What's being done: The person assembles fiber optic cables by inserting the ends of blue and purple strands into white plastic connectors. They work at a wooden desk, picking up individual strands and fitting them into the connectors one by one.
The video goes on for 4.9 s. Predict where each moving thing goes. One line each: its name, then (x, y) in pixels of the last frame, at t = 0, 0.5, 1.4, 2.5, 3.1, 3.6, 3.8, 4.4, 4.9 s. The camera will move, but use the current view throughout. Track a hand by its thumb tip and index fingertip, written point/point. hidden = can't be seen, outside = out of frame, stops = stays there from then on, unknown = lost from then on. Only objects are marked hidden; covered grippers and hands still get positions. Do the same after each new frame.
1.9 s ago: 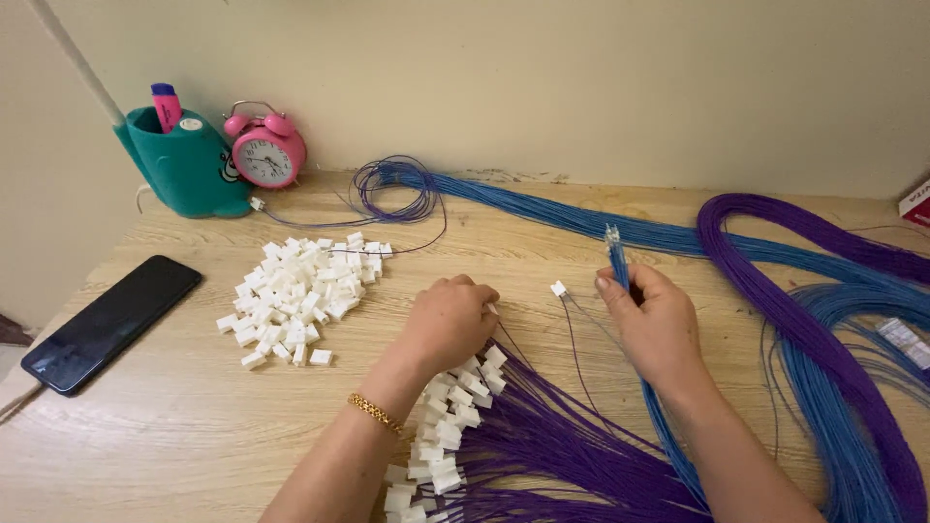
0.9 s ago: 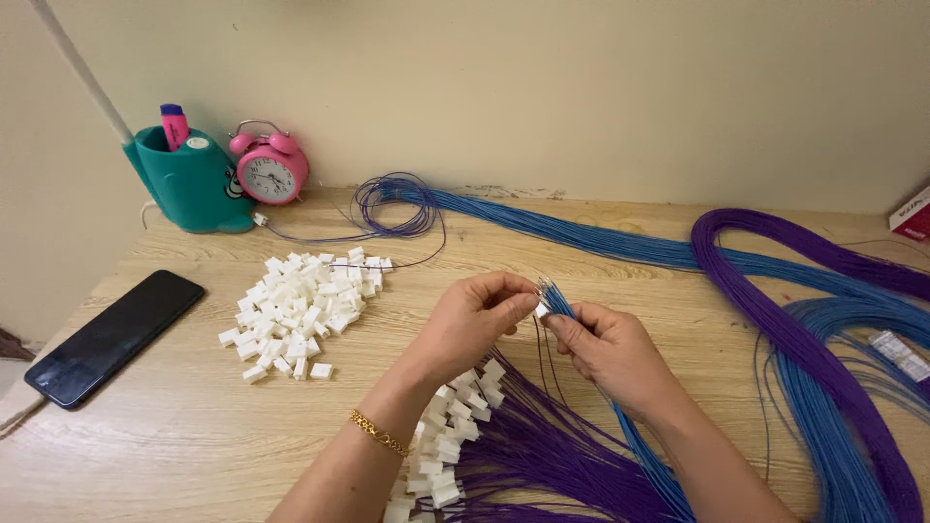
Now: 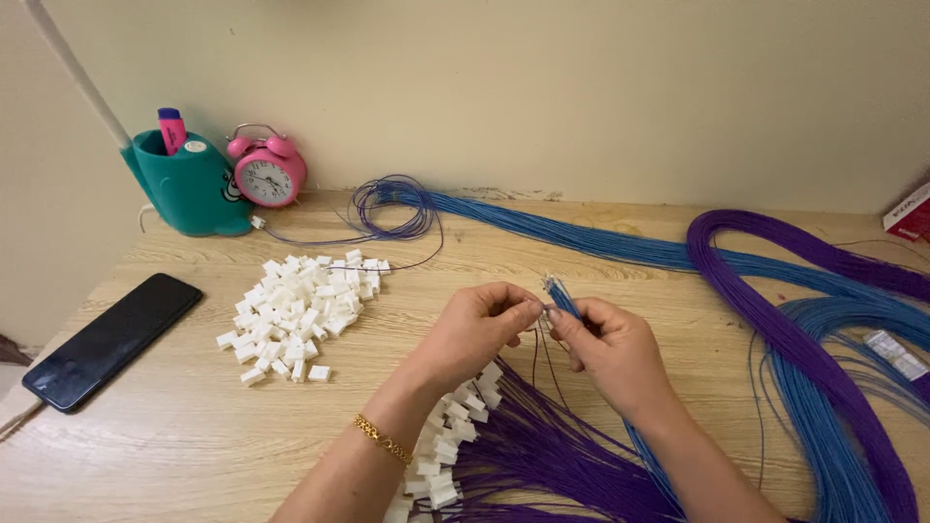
white connector with purple strand: hidden (537, 308) (520, 302) stops
left hand: (538, 309)/(541, 307) (531, 318)/(536, 318) (517, 291)/(520, 286) (520, 303)/(518, 281) (520, 306)/(520, 282) (530, 313)/(525, 288) stops
right hand: (556, 314)/(553, 323) (565, 303)/(555, 313) (558, 316)/(560, 321) (557, 317)/(563, 331) (555, 320)/(558, 333) (553, 326)/(562, 340) (551, 325)/(560, 340) (549, 322)/(557, 336) (555, 320)/(557, 329)

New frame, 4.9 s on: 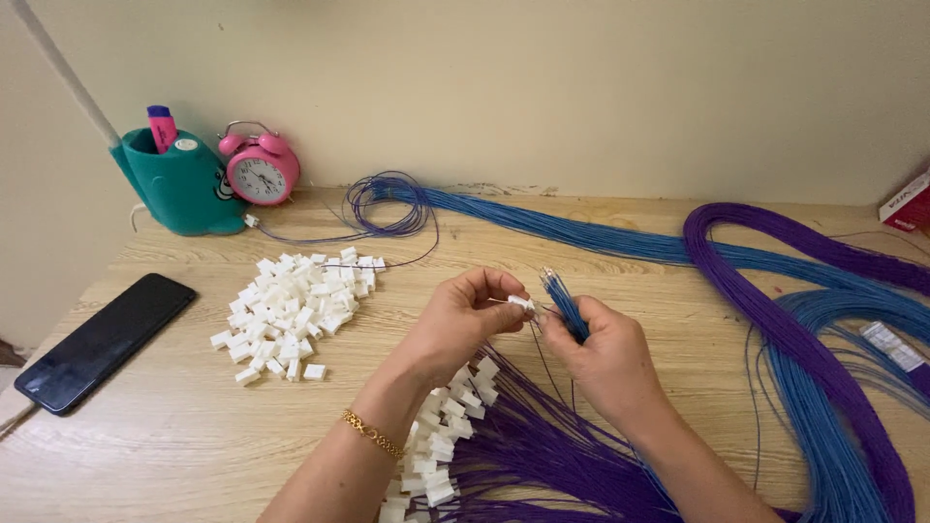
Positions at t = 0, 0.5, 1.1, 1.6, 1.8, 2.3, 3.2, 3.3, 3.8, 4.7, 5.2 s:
bundle of blue strands: (567, 307) (568, 305) (555, 303) (538, 314) (536, 320) (549, 311) (561, 309) (561, 309) (560, 316) (555, 297) (543, 301)
white connector with purple strand: hidden hidden hidden (477, 327) hidden hidden (502, 305) (505, 306) (516, 316) (525, 302) (523, 303)
left hand: (525, 313)/(520, 290) (532, 316)/(525, 291) (539, 300)/(538, 283) (486, 299)/(489, 288) (483, 317)/(483, 317) (480, 324)/(488, 317) (500, 290)/(517, 293) (503, 291)/(519, 293) (516, 304)/(526, 306) (489, 326)/(497, 310) (509, 313)/(516, 299)
right hand: (551, 316)/(553, 325) (546, 317)/(550, 327) (545, 314)/(545, 313) (528, 333)/(528, 336) (532, 339)/(530, 341) (544, 331)/(543, 331) (544, 321)/(547, 322) (544, 322)/(549, 323) (544, 325)/(553, 332) (547, 312)/(538, 324) (541, 316)/(539, 333)

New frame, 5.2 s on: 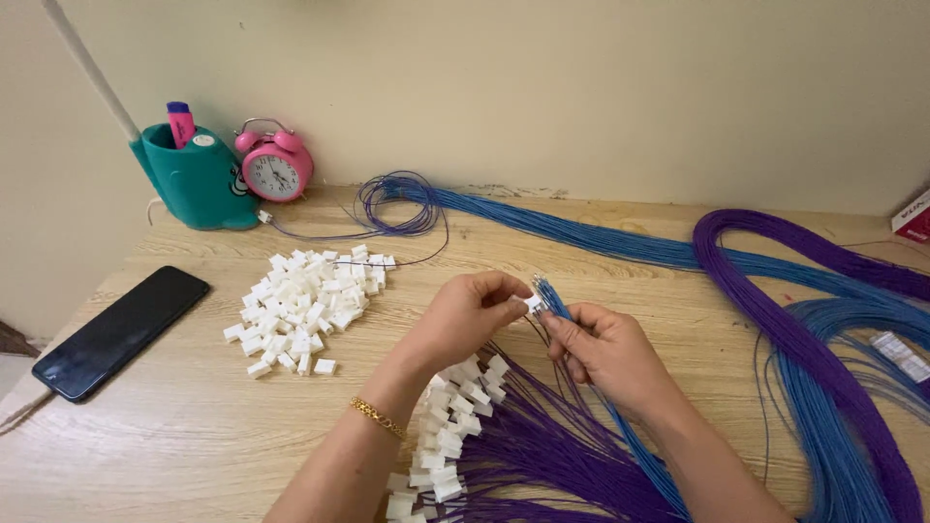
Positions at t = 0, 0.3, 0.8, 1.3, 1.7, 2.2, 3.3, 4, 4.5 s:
bundle of blue strands: (554, 302) (550, 305) (568, 300) (570, 297) (581, 293) (585, 297) (579, 304) (572, 300) (554, 301)
left hand: (520, 313)/(527, 299) (540, 309)/(540, 304) (532, 312)/(538, 310) (538, 309)/(538, 309) (531, 302)/(540, 293) (517, 296)/(533, 283) (531, 304)/(546, 293) (491, 307)/(500, 296) (474, 332)/(488, 321)
right hand: (552, 317)/(549, 334) (554, 321)/(548, 338) (553, 315)/(551, 321) (554, 308)/(555, 320) (563, 306)/(565, 309) (563, 312)/(567, 320) (558, 320)/(563, 324) (569, 317)/(572, 326) (556, 311)/(545, 328)

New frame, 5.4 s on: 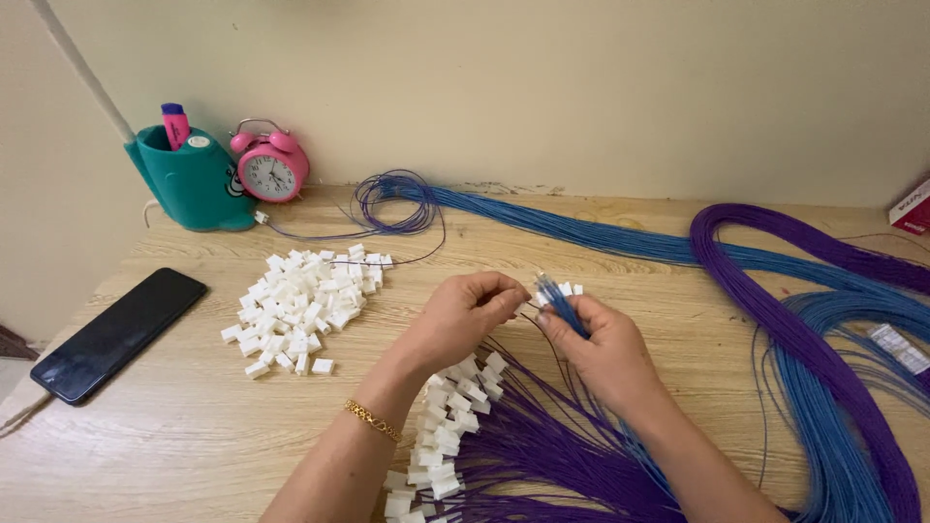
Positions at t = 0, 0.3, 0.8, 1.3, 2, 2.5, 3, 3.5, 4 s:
bundle of blue strands: (562, 307) (577, 301) (571, 305) (572, 305) (571, 304) (569, 310) (567, 311) (593, 286) (561, 290)
white connector with purple strand: (520, 308) (511, 301) (514, 303) (514, 303) (517, 306) (524, 312) (529, 316) (542, 298) (529, 301)
left hand: (520, 302)/(529, 300) (507, 289)/(522, 289) (514, 289)/(527, 291) (510, 289)/(525, 290) (515, 292)/(528, 295) (522, 299)/(532, 296) (530, 305)/(537, 305) (490, 316)/(489, 306) (484, 324)/(484, 323)
right hand: (545, 319)/(544, 317) (554, 309)/(555, 309) (551, 317)/(553, 316) (552, 318)/(554, 319) (553, 319)/(556, 320) (551, 325)/(553, 327) (550, 322)/(552, 326) (583, 299)/(583, 298) (563, 299)/(549, 316)

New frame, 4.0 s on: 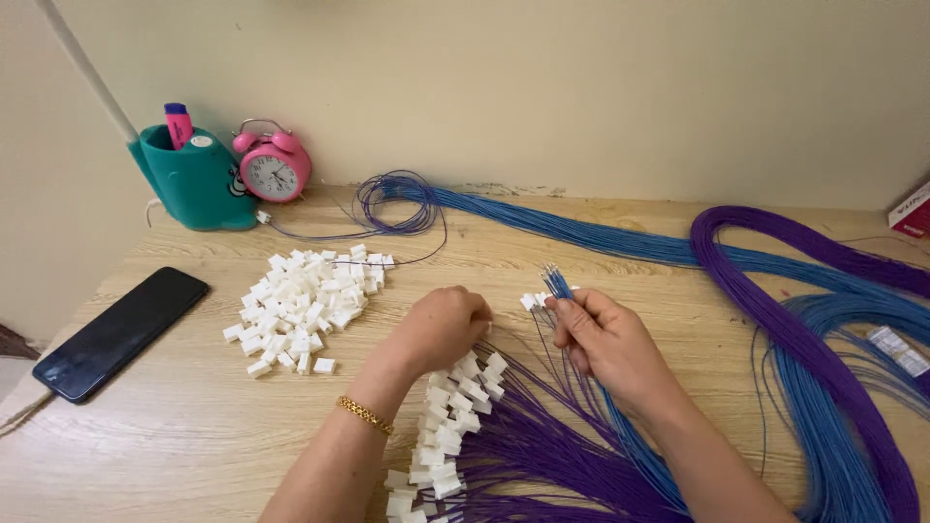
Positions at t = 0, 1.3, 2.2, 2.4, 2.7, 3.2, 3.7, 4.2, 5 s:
bundle of blue strands: (561, 289) (577, 298) (583, 299) (582, 299) (582, 300) (580, 303) (575, 306) stops
left hand: (484, 324)/(484, 323) (520, 296)/(526, 297) (514, 290)/(519, 280) (512, 291)/(516, 273) (516, 294)/(519, 273) (523, 305)/(521, 278) (531, 311)/(526, 280) (529, 311)/(525, 282) (536, 315)/(532, 292)
right hand: (563, 298)/(549, 316) (547, 306)/(553, 303) (562, 307)/(564, 319) (561, 310)/(565, 325) (560, 316)/(566, 328) (559, 321)/(563, 326) (552, 320)/(557, 331) (552, 317)/(554, 321) (550, 311)/(549, 318)

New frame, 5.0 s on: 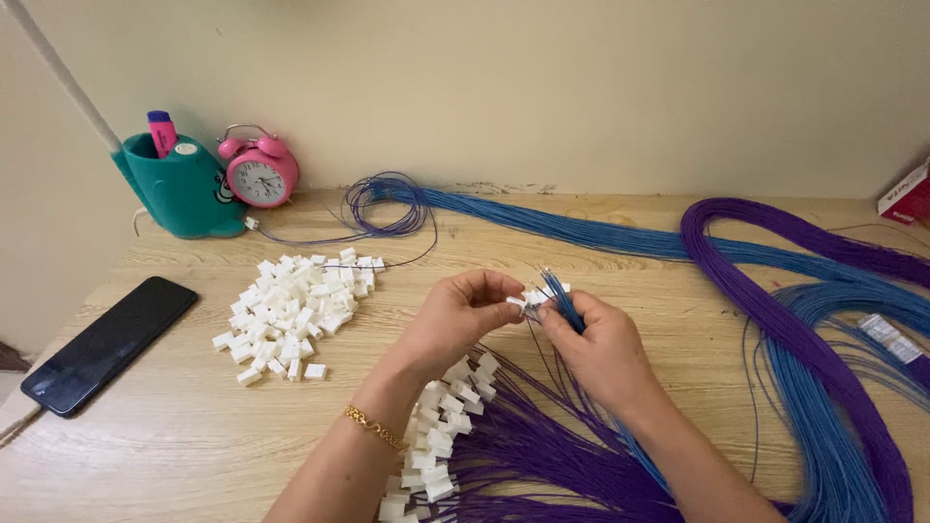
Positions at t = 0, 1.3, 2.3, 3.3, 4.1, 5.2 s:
left hand: (528, 313)/(524, 290) (484, 319)/(481, 305) (501, 305)/(500, 283) (517, 316)/(512, 285) (513, 318)/(509, 292) (509, 286)/(509, 288)
right hand: (542, 309)/(542, 315) (545, 312)/(543, 312) (548, 300)/(542, 312) (545, 317)/(550, 328) (552, 296)/(556, 304) (544, 304)/(544, 302)

